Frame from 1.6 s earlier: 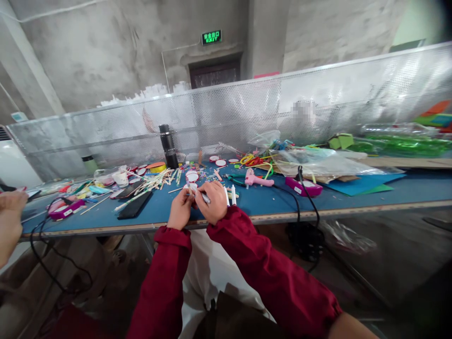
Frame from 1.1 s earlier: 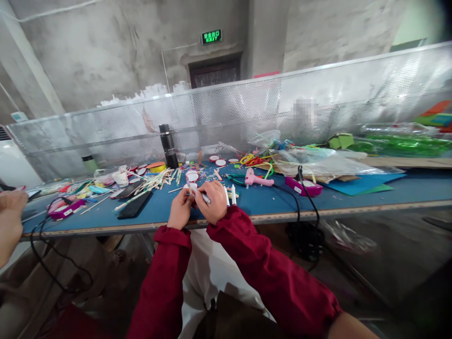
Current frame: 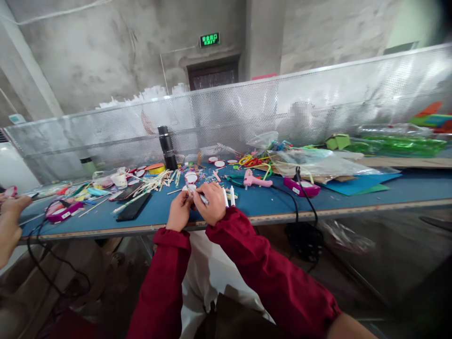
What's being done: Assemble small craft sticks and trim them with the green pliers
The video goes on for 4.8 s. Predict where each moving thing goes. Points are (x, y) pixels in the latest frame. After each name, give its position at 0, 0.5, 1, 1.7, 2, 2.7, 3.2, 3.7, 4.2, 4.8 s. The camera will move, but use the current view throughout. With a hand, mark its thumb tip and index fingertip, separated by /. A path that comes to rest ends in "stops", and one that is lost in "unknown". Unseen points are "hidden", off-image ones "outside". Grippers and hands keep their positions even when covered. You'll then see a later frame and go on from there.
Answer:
left hand: (195, 195)/(195, 197) (195, 196)/(195, 198) (195, 195)/(197, 199) (194, 196)/(197, 205) (195, 198)/(199, 208) (195, 200)/(200, 206) (195, 196)/(198, 205) stops
right hand: (195, 192)/(197, 197) (196, 191)/(197, 197) (197, 191)/(197, 196) (199, 193)/(196, 192) (199, 192)/(195, 190) (204, 201)/(200, 195) (201, 194)/(199, 192) stops

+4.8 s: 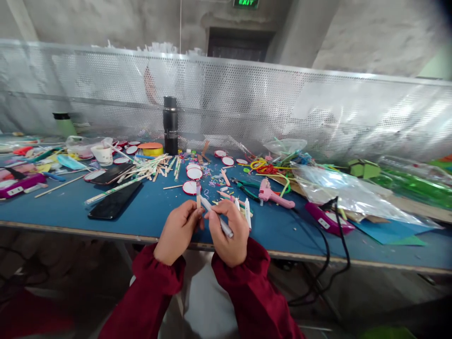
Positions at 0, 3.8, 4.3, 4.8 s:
wooden craft stick with colored tip: (198, 198) (208, 202) (207, 203) (204, 201)
white marker pen: (217, 218) (225, 208) stops
right hand: (213, 212)/(211, 214) (210, 208)/(213, 203) (211, 206)/(213, 203) (217, 204)/(215, 201)

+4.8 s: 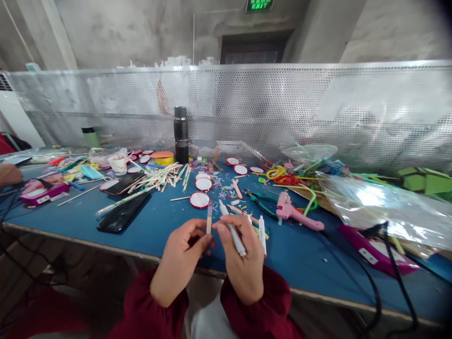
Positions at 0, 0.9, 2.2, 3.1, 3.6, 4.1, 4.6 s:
white marker pen: (232, 229) (226, 242) stops
right hand: (223, 225)/(221, 222) (223, 234)/(220, 237) stops

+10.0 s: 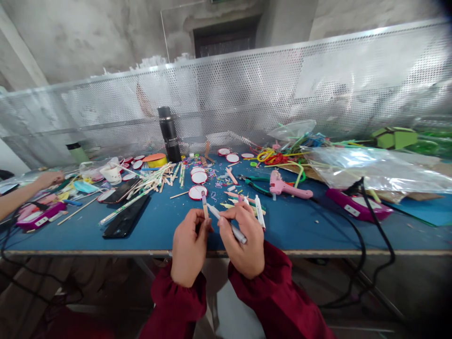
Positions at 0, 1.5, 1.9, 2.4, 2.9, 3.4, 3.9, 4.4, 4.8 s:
right hand: (225, 217)/(221, 222) (222, 219)/(219, 225) (219, 217)/(218, 226) (219, 214)/(219, 224) stops

